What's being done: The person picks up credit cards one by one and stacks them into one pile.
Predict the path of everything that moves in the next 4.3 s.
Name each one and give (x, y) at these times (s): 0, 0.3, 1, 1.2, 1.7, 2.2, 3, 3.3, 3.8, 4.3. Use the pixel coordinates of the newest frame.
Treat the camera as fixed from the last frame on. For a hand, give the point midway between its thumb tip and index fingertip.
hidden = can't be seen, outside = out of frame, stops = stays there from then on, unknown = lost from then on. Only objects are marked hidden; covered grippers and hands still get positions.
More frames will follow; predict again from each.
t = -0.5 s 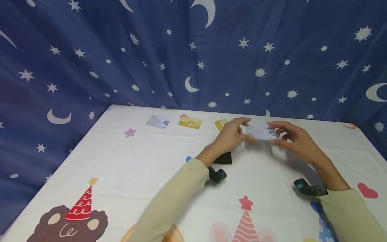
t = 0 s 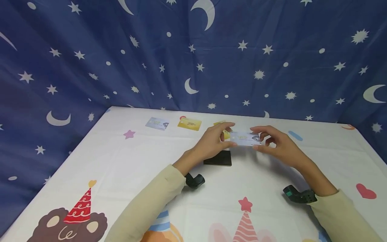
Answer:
silver VIP card: (246, 138) (237, 140) (225, 146) (223, 148) (220, 153) (218, 155) stops
left hand: (234, 134) (226, 136) (215, 142) (213, 144) (210, 149) (210, 152) stops
right hand: (252, 138) (243, 140) (231, 146) (229, 148) (225, 154) (223, 157) stops

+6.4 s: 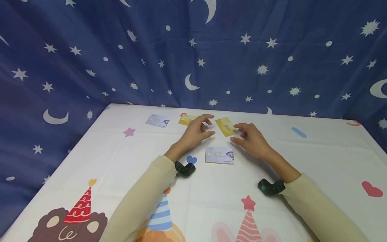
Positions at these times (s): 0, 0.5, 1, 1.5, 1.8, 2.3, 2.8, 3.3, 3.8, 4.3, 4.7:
gold card: (226, 126) (226, 126) (224, 126) (221, 129) (220, 130) (219, 129) (219, 130) (221, 130) (222, 132) (222, 140) (220, 147)
left hand: (214, 124) (214, 127) (214, 129) (212, 127) (212, 126) (211, 125) (212, 125) (213, 126) (212, 126) (212, 136) (210, 143)
right hand: (233, 132) (228, 128) (229, 128) (227, 129) (226, 130) (226, 130) (225, 130) (226, 130) (228, 130) (228, 138) (227, 146)

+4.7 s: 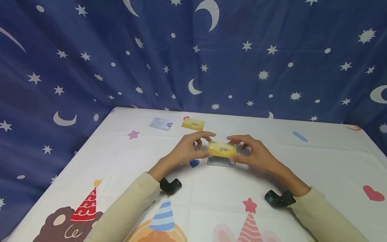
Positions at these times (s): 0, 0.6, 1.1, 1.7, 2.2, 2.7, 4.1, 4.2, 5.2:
gold card: (222, 149) (222, 155) (222, 157) stops
left hand: (213, 146) (213, 152) (215, 156) (214, 156) (214, 156) (214, 156) (208, 144) (205, 141) (189, 125)
right hand: (229, 149) (227, 155) (227, 158) (227, 158) (227, 159) (227, 160) (226, 149) (225, 147) (203, 128)

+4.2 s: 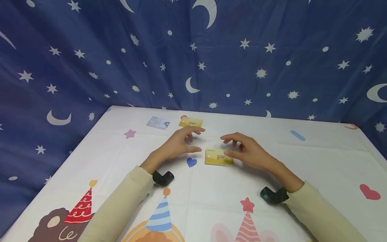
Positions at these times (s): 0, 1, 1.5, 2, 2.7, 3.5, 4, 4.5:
gold card: (190, 122) (190, 122) (191, 123) (192, 126) (195, 128) stops
left hand: (202, 140) (186, 124) (185, 124) (186, 125) (186, 125) (190, 129) stops
right hand: (223, 146) (200, 128) (197, 125) (198, 127) (199, 129) (201, 130) stops

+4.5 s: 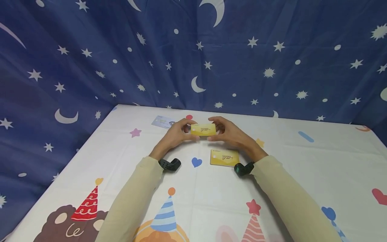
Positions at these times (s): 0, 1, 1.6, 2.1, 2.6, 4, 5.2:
gold card: (203, 130) (211, 128) (221, 137) (224, 148) (224, 154) (225, 158) (225, 158)
left hand: (197, 131) (201, 129) (210, 137) (212, 149) (213, 155) (213, 157) (215, 157)
right hand: (207, 129) (218, 129) (227, 138) (230, 149) (231, 155) (233, 160) (232, 160)

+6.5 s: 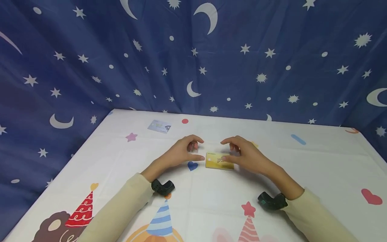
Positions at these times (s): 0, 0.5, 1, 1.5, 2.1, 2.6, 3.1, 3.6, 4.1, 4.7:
left hand: (203, 151) (176, 134) (161, 125) (152, 123) (153, 125) (153, 125) (153, 128) (154, 128) (156, 128) (158, 128)
right hand: (221, 152) (194, 143) (176, 135) (173, 134) (166, 131) (169, 128) stops

